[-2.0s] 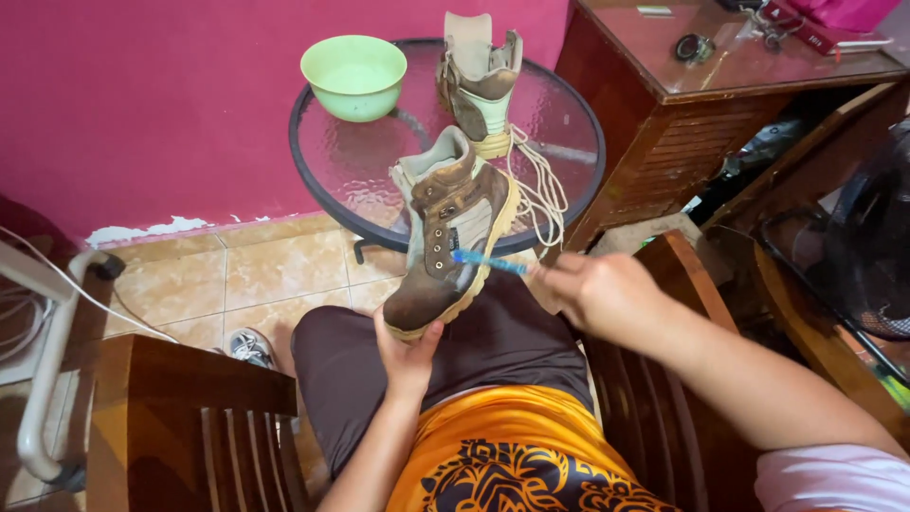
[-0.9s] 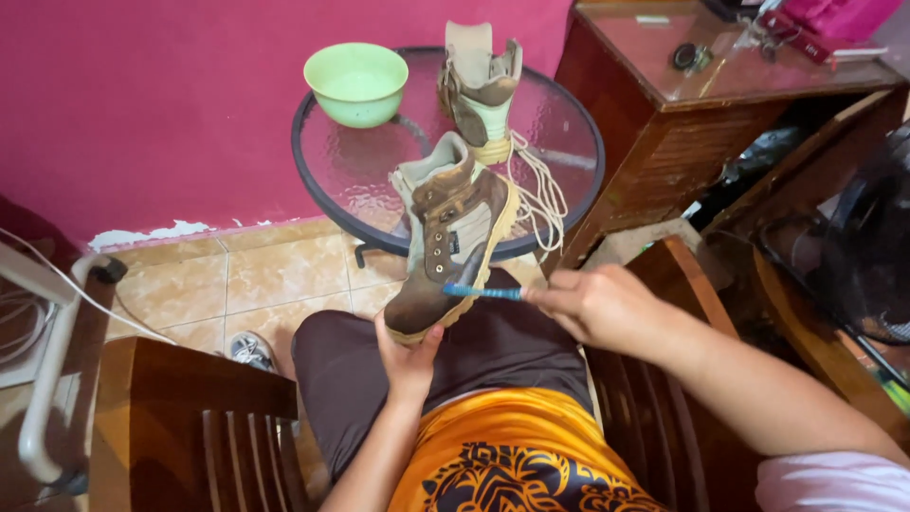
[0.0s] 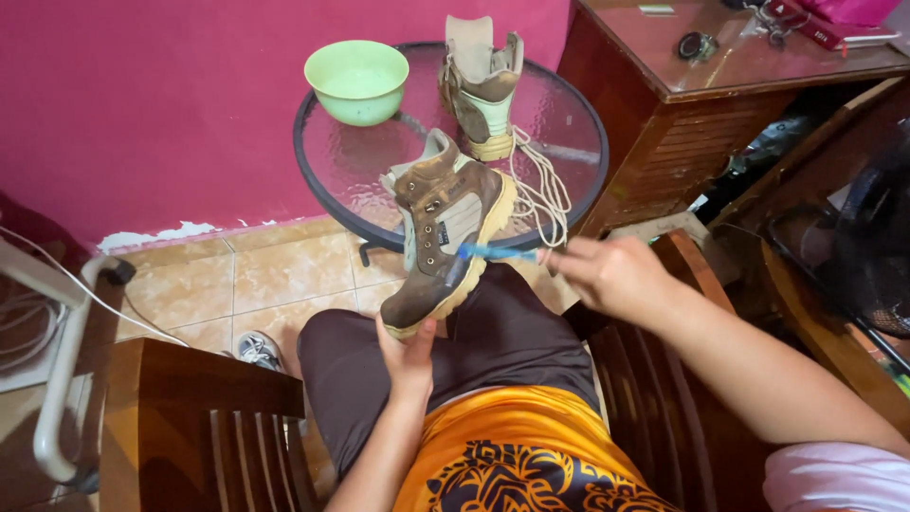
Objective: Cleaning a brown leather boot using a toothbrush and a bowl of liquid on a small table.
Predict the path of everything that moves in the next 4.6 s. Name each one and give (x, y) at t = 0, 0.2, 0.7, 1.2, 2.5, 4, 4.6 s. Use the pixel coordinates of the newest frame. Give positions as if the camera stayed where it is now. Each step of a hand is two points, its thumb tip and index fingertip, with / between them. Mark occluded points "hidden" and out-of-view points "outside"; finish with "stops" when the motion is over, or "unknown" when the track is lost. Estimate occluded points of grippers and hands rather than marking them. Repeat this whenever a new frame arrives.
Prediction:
blue toothbrush: (508, 255) (495, 294) (514, 245) (515, 247) (518, 216) (553, 141) (392, 32)
left hand: (439, 317)/(403, 300) (442, 317)/(406, 299) (440, 314)/(404, 295) (439, 315)/(404, 295) (438, 314)/(401, 292) (443, 314)/(405, 293) (425, 323)/(385, 297)
right hand: (566, 271)/(547, 264) (548, 305)/(529, 301) (569, 269)/(549, 258) (570, 263)/(550, 256) (568, 238)/(549, 232) (599, 179)/(575, 158) (423, 17)/(424, 27)

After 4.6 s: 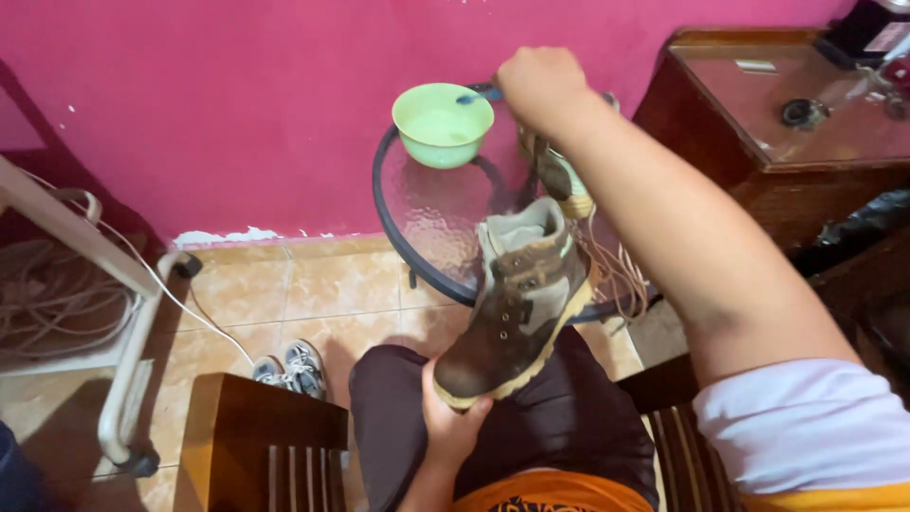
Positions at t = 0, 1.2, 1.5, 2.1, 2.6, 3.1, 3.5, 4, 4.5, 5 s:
blue toothbrush: (488, 97) (491, 98) (548, 183) (557, 294) (564, 298) (559, 346) (570, 319) (568, 310) (568, 354) (566, 367)
left hand: (488, 396)/(447, 357) (467, 390)/(443, 356) (476, 383)/(440, 351) (503, 384)/(461, 353) (509, 389)/(459, 355) (519, 400)/(460, 351) (518, 401)/(462, 349) (521, 401)/(463, 348) (520, 400)/(464, 349) (511, 393)/(458, 346)
right hand: (522, 86)/(520, 94) (512, 103)/(506, 99) (589, 220)/(574, 198) (622, 330)/(598, 316) (625, 331)/(600, 310) (619, 374)/(595, 360) (628, 355)/(604, 342) (632, 345)/(604, 329) (637, 377)/(613, 371) (623, 391)/(609, 383)

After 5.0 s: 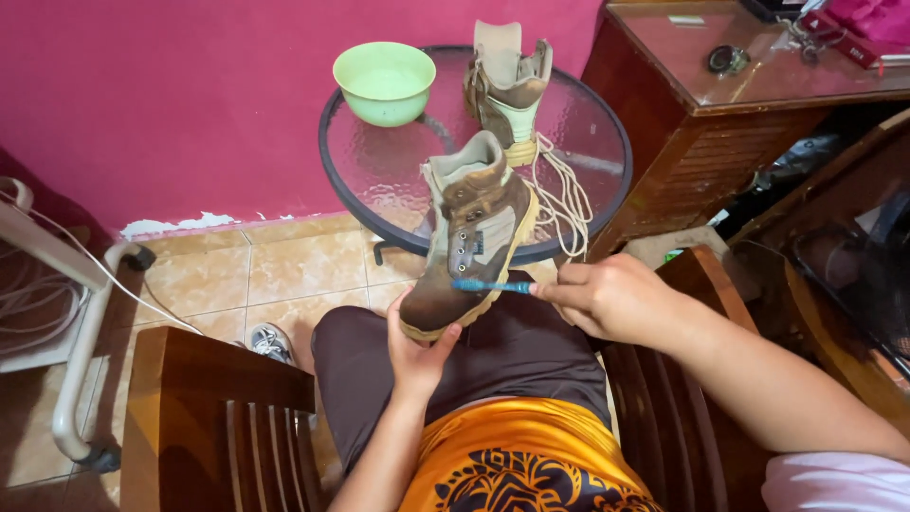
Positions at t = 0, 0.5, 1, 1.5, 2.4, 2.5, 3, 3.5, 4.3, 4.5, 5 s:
blue toothbrush: (505, 286) (502, 286) (513, 279) (516, 261) (500, 272) (509, 256) (512, 266) (522, 220) (512, 230) (512, 202) (509, 205)
right hand: (557, 301)/(545, 297) (557, 304)/(546, 301) (570, 296)/(567, 299) (569, 286)/(556, 276) (550, 288)/(528, 285) (566, 272)/(544, 267) (571, 282)/(556, 283) (572, 246)/(551, 235) (570, 254)/(543, 243) (564, 233)/(544, 223) (564, 234)/(542, 228)

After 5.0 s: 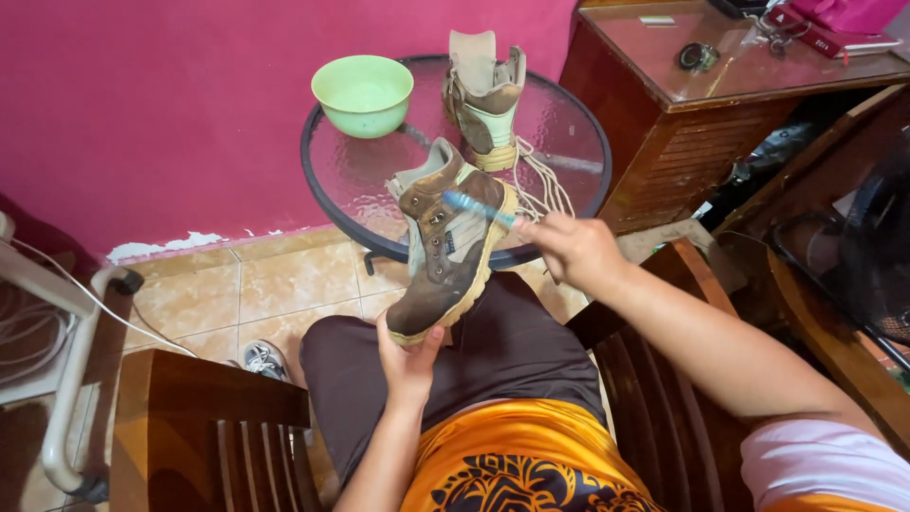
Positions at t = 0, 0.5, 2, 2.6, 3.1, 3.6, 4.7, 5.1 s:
blue toothbrush: (489, 212) (485, 214) (496, 261) (474, 278) (505, 227) (475, 284) (486, 279) (506, 254)
right hand: (544, 238)/(523, 233) (541, 239)/(518, 232) (546, 272)/(531, 271) (530, 292)/(507, 285) (558, 247)/(535, 236) (531, 292)/(504, 284) (528, 284)/(524, 276) (544, 265)/(540, 262)

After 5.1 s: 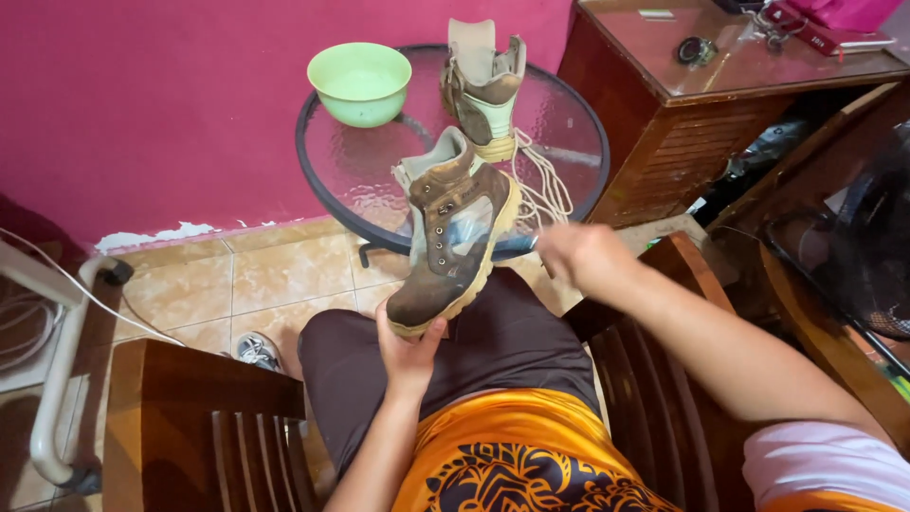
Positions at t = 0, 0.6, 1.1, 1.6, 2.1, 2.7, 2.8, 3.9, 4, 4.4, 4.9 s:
blue toothbrush: (505, 243) (483, 276) (511, 221) (507, 240) (502, 256) (491, 244) (470, 281) (483, 257) (479, 266) (484, 263) (487, 256)
right hand: (543, 255)/(539, 251) (527, 284)/(516, 273) (557, 235)/(550, 227) (554, 253)/(547, 244) (547, 264)/(537, 254) (540, 266)/(526, 254) (528, 283)/(510, 273) (542, 275)/(519, 268) (537, 275)/(519, 273) (540, 278)/(522, 274) (543, 266)/(525, 265)

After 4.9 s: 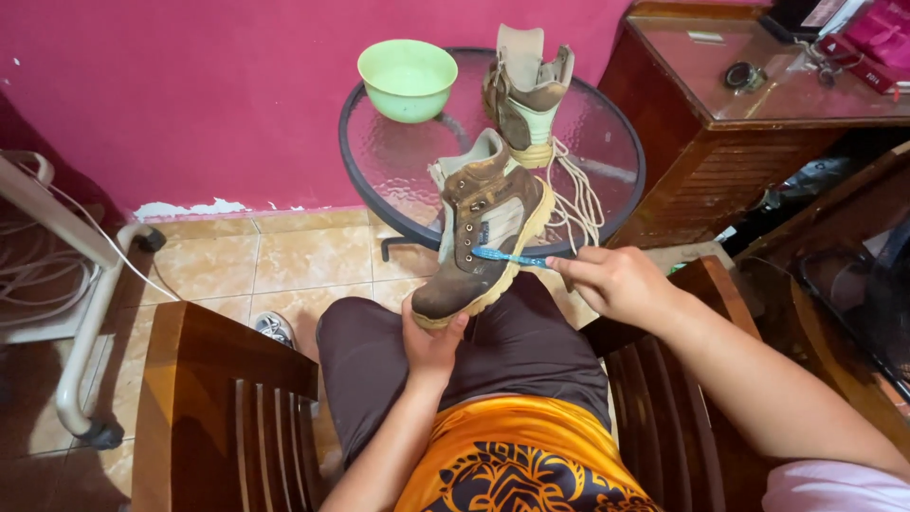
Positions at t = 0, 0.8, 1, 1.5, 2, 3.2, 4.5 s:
brown leather boot: (483, 230) (483, 233) (483, 231) (483, 231) (455, 231) stops
blue toothbrush: (519, 259) (522, 256) (555, 212) (527, 248) (557, 198) (432, 73) (518, 151)
left hand: (479, 312)/(434, 286) (480, 309)/(434, 283) (479, 309)/(434, 284) (476, 312)/(432, 287) (437, 318)/(403, 297) (424, 303)/(396, 274) (442, 304)/(405, 285)
right hand: (575, 275)/(557, 272) (578, 271)/(557, 264) (602, 239)/(586, 231) (583, 267)/(561, 258) (594, 221)/(577, 212) (455, 59)/(452, 71) (561, 181)/(544, 178)

